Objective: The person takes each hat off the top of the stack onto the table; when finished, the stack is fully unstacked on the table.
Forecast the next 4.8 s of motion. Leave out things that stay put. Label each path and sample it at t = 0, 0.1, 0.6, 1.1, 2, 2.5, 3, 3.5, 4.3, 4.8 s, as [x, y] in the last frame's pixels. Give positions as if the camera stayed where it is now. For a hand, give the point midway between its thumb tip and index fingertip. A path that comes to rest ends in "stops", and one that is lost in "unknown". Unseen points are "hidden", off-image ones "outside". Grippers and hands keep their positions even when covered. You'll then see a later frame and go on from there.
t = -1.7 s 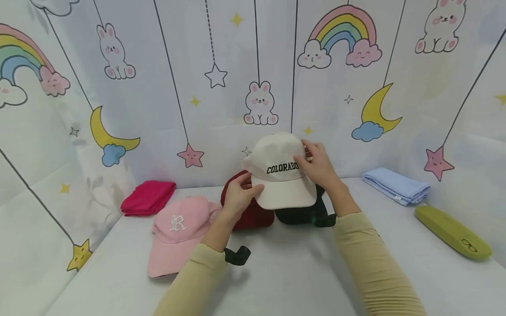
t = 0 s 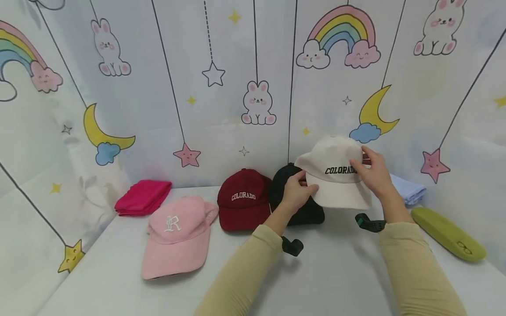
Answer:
white Colorado cap: [338, 173] [340, 174] [351, 178] [356, 186] [353, 195] [352, 196] stops
left hand: [317, 179] [319, 180] [332, 184] [334, 192] [335, 198] [333, 198] [333, 196] [328, 194] [317, 197] [307, 199]
right hand: [358, 152] [361, 153] [373, 156] [380, 165] [375, 176] [374, 178] [374, 176] [368, 175] [357, 186] [354, 187]

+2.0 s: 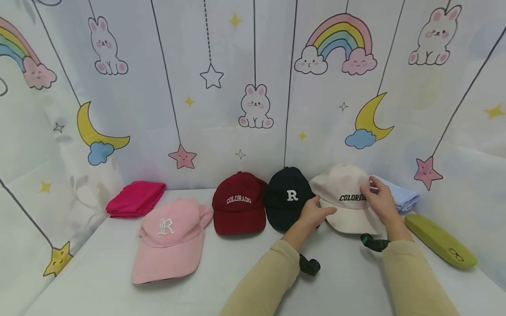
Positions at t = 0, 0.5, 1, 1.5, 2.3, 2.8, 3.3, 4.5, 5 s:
left hand: [331, 202] [329, 202] [329, 201] [324, 199] [313, 201] [303, 203] [295, 202] [249, 190] [227, 187]
right hand: [370, 181] [369, 183] [369, 182] [363, 180] [353, 191] [350, 192] [348, 191] [323, 172] [295, 167]

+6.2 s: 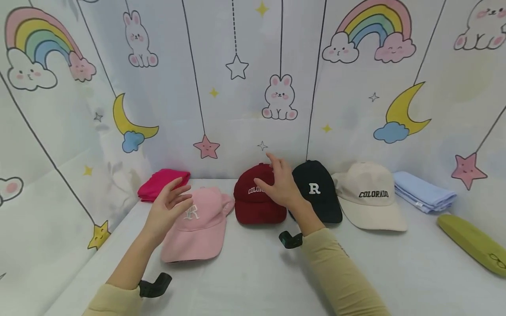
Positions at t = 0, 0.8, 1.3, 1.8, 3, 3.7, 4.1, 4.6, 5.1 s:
pink cap with R logo: [195, 224] [195, 224] [195, 224] [193, 224] [194, 222] [197, 219] [197, 216] [201, 209] [203, 205]
left hand: [187, 189] [164, 212] [167, 221] [168, 225] [170, 227] [175, 224] [176, 221] [180, 212] [181, 206]
right hand: [263, 167] [231, 178] [216, 194] [216, 206] [212, 203] [214, 200] [214, 197] [219, 190] [221, 184]

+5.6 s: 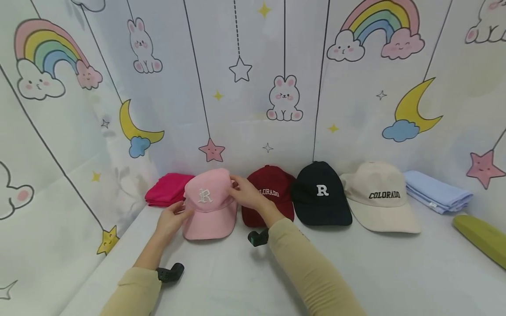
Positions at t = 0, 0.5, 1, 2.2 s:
right hand: [227, 183] [227, 184] [228, 185] [238, 185]

